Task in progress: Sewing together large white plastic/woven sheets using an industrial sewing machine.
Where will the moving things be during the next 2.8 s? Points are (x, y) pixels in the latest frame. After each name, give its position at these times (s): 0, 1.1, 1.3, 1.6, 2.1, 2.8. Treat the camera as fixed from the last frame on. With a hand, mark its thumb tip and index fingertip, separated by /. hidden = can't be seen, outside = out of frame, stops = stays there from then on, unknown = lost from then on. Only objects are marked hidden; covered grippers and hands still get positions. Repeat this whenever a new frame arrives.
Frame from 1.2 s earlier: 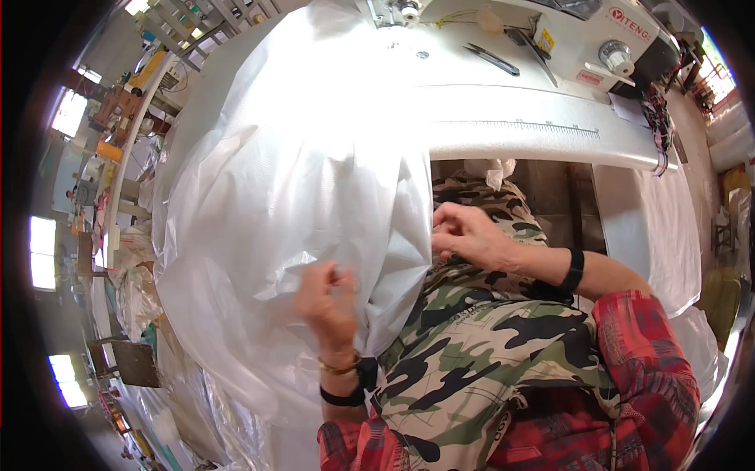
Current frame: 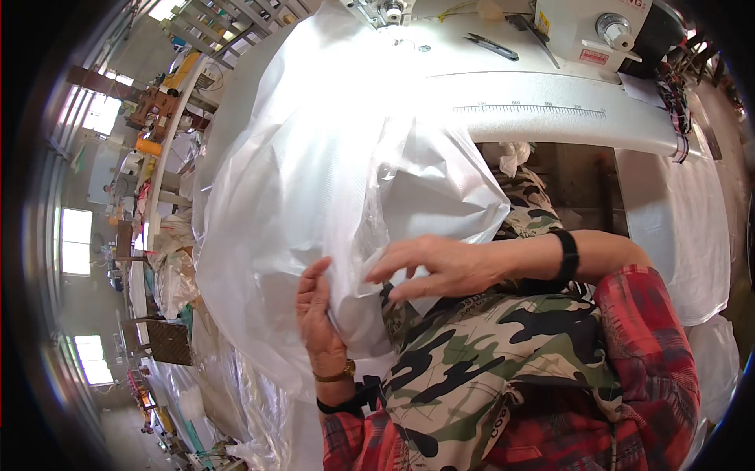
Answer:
large white plastic sheet: (324, 200) (342, 219) (344, 222) (340, 227) (343, 225) (347, 214)
left hand: (321, 278)/(322, 261) (393, 243)/(395, 248) (403, 246)/(404, 249) (420, 249)/(424, 241) (420, 241)/(426, 238) (377, 226)/(382, 221)
right hand: (389, 289)/(377, 280) (442, 254)/(434, 233) (459, 260)/(470, 245) (451, 274)/(463, 256) (447, 306)/(449, 293) (494, 193)/(495, 179)

